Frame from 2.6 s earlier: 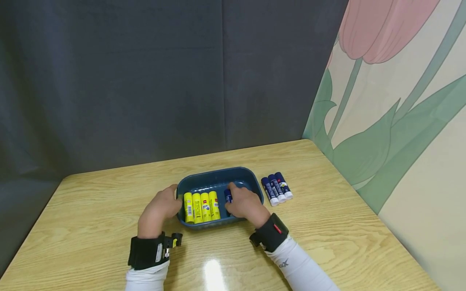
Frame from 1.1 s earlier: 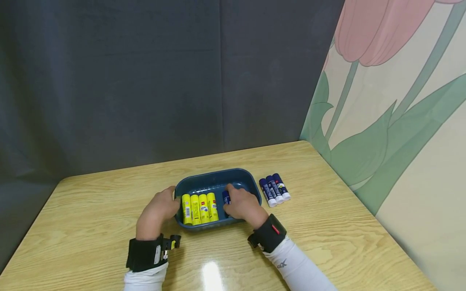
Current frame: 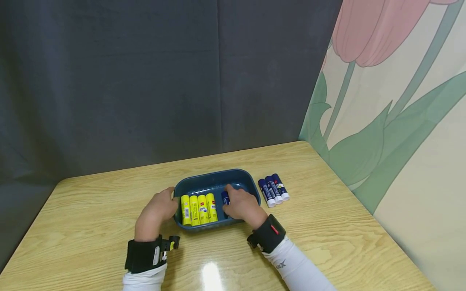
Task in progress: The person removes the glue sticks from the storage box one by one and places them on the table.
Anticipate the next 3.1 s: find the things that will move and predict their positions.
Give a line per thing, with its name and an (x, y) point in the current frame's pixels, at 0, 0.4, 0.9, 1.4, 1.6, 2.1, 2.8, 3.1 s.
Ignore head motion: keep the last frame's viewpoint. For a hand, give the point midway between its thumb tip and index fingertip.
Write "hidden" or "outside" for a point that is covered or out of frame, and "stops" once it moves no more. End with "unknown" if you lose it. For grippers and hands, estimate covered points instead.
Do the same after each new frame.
dark blue glue stick with white base: (227, 204) (227, 204) (227, 203) (228, 202) (229, 200) (234, 194) (244, 186) (251, 181)
right hand: (229, 199) (229, 199) (229, 199) (230, 197) (231, 195) (234, 187) (244, 176) (252, 171)

